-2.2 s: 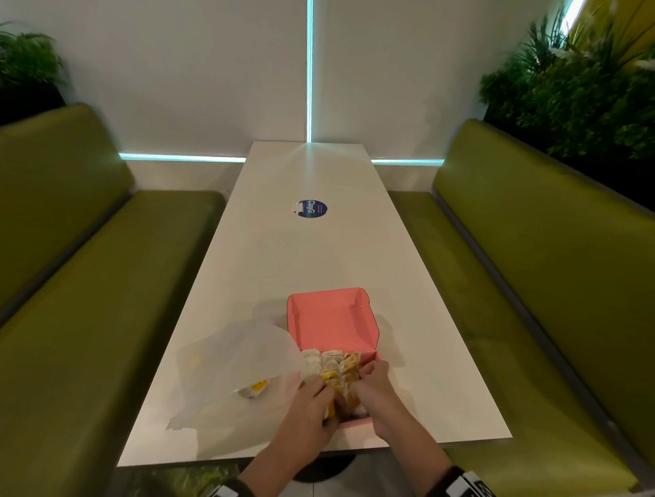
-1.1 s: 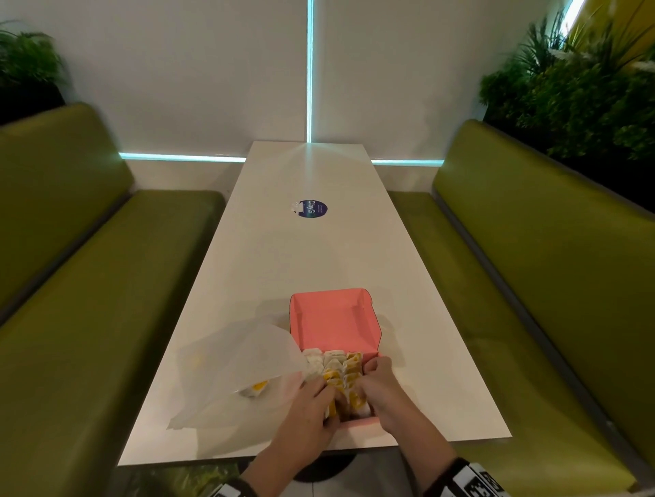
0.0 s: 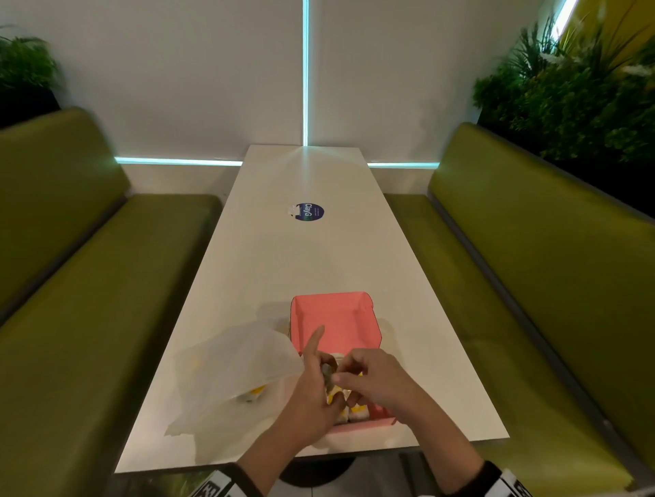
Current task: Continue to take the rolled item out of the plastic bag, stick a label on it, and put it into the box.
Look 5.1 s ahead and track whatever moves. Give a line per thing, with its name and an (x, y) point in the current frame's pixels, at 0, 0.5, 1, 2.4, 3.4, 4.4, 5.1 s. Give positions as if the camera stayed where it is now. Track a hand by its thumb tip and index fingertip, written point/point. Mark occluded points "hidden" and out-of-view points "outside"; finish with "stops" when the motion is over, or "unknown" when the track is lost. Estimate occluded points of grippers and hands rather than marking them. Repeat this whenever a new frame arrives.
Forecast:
rolled sachet with yellow label: (329, 374) (338, 356) (344, 354) (341, 361) (331, 348) stops
left hand: (343, 390)/(328, 330) (331, 346)/(334, 353) (338, 359)/(334, 337) (340, 355)/(339, 362) (330, 345)/(331, 347) (329, 344)/(326, 347) (323, 342)/(326, 339)
right hand: (334, 377)/(335, 376) (342, 345)/(344, 350) (343, 352)/(347, 342) (347, 363)/(346, 347) (355, 344)/(361, 351) (347, 354)/(352, 364) (346, 352)/(356, 355)

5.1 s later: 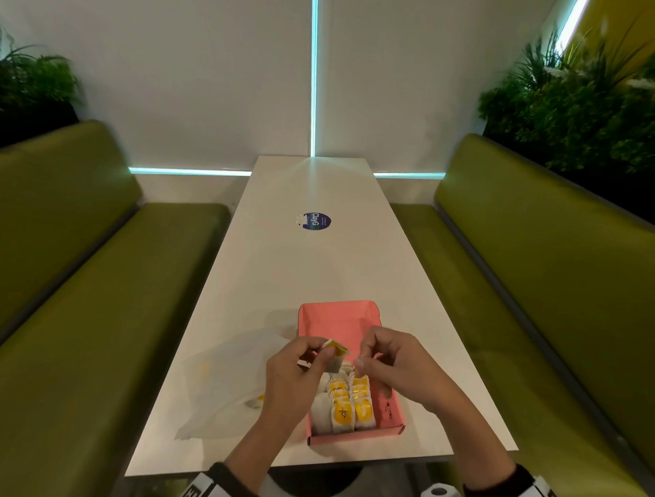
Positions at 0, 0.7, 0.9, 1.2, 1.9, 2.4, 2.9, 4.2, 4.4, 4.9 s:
rolled sachet with yellow label: (336, 355) (351, 354) (351, 350) (352, 346) (351, 351) (354, 362) (364, 368) (376, 376) stops
left hand: (330, 349)/(333, 345) (344, 358)/(347, 351) (345, 359)/(349, 347) (347, 357)/(348, 350) (340, 345)/(343, 343) (368, 367)/(363, 344) (364, 380)/(360, 377) (347, 427)/(359, 419) stops
right hand: (353, 358)/(364, 362) (350, 360)/(347, 348) (350, 357)/(347, 345) (353, 362)/(344, 337) (344, 371)/(351, 358) (357, 351)/(364, 355) (361, 371)/(367, 365) (374, 364)/(378, 362) (380, 363)/(378, 352) (389, 363)/(382, 357)

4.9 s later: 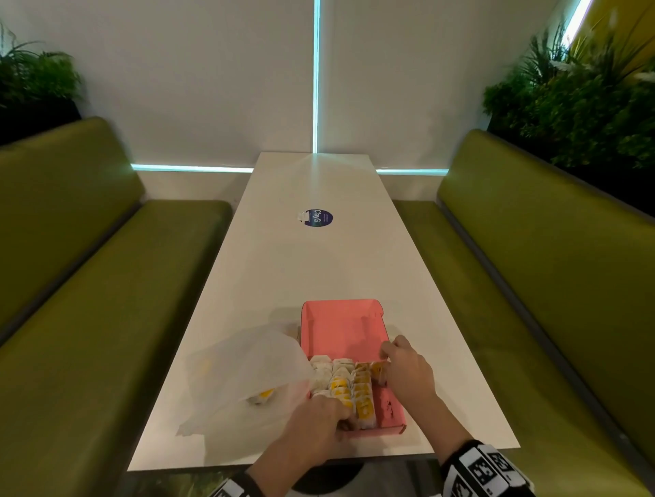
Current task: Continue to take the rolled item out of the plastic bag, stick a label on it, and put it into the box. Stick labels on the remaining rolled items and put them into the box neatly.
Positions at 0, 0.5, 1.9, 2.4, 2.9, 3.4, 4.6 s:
translucent white plastic bag: (247, 380) (247, 380) (262, 368) (245, 383) (249, 375) (245, 361) (240, 361)
bunch of rolled sachets: hidden hidden (277, 342) (273, 350) (269, 358) (239, 362) (299, 377)
left hand: (346, 423)/(360, 413) (351, 428)/(361, 420) (236, 389)/(240, 335) (209, 376)/(220, 359) (216, 383)/(221, 359) (223, 372)/(215, 349) (297, 326)/(321, 322)
right hand: (390, 360)/(384, 354) (382, 363)/(382, 364) (241, 384)/(237, 359) (247, 387)/(244, 379) (267, 384)/(252, 370) (251, 366)/(235, 356) (305, 345)/(293, 333)

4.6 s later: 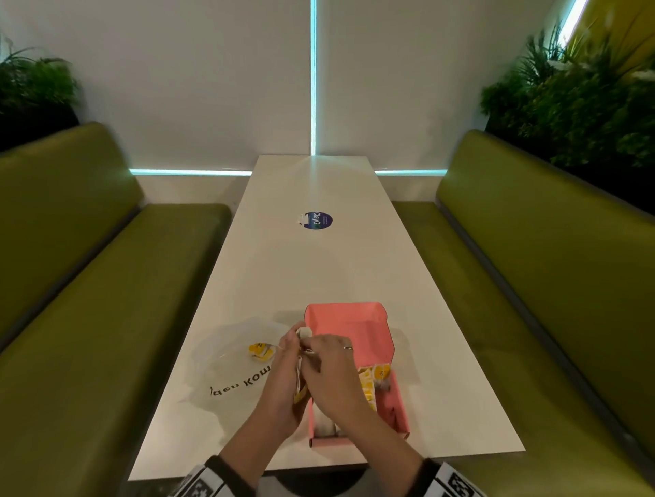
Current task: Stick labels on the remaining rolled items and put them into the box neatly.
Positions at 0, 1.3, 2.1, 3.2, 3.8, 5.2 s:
rolled sachet with yellow label: (305, 336) (352, 359) (350, 363) (337, 350) (325, 336) (338, 346)
bunch of rolled sachets: (301, 383) (302, 383) (301, 381) (308, 358) (299, 349) (307, 354)
left hand: (298, 331)/(322, 326) (318, 336)/(332, 362) (309, 328)/(316, 365) (334, 346)/(337, 358) (318, 333)/(321, 335) (330, 342)/(335, 336)
right hand: (306, 350)/(294, 338) (355, 348)/(346, 346) (352, 356)/(360, 358) (343, 350)/(352, 332) (343, 338)/(344, 349) (337, 357)/(333, 336)

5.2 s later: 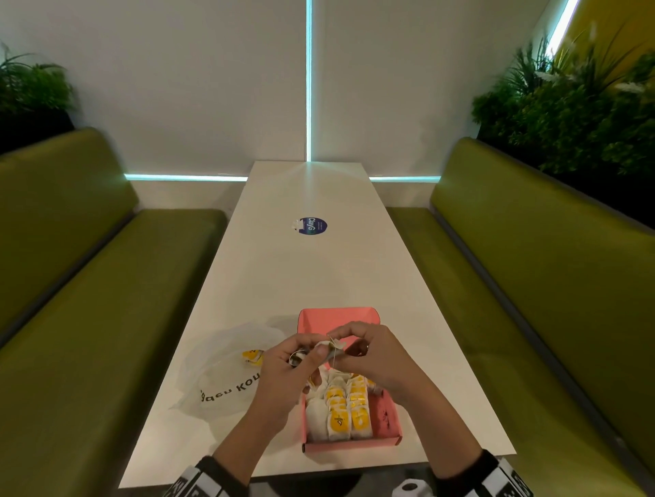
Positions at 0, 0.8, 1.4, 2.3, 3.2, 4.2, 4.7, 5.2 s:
rolled sachet with yellow label: (330, 349) (344, 355) (378, 385) (375, 390) stops
rolled sachet with yellow label: hidden hidden hidden hidden hidden (337, 370) (344, 412) (344, 362)
bunch of rolled sachets: (299, 358) (318, 371) (334, 426) (336, 433) (332, 412) (306, 377) (286, 364) (306, 376)
left hand: (322, 346)/(327, 340) (352, 367)/(348, 366) (351, 435)/(355, 419) (343, 436)/(353, 431) (354, 431)/(350, 400) (335, 369)/(337, 372) (308, 345)/(312, 336) (341, 367)/(346, 365)
right hand: (329, 361)/(325, 340) (346, 347)/(347, 334) (382, 388)/(381, 383) (384, 408)/(380, 381) (377, 383)/(379, 384) (335, 377)/(340, 366) (350, 394)/(358, 393) (345, 348)/(349, 344)

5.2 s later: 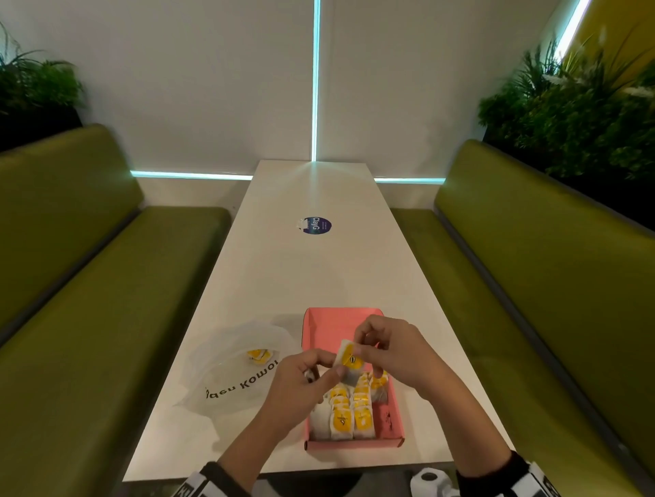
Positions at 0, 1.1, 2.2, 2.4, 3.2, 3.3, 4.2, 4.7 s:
rolled sachet with yellow label: (349, 361) (353, 336) (354, 335) (343, 346) (342, 346) (343, 350) (354, 360) (359, 361)
bunch of rolled sachets: (311, 374) (312, 366) (297, 374) (309, 367) (310, 361) (311, 360) (319, 369) (322, 370)
left hand: (346, 365)/(351, 364) (343, 351)/(340, 360) (324, 352)/(329, 348) (343, 361)/(347, 339) (339, 342)/(343, 353) (340, 343)/(341, 357) (352, 358)/(352, 357) (356, 359)/(350, 365)
right hand: (351, 347)/(355, 343) (351, 340)/(351, 338) (355, 338)/(356, 337) (347, 347)/(347, 347) (346, 352)/(355, 345) (347, 356)/(356, 352) (348, 361)/(351, 353) (354, 368)/(355, 342)

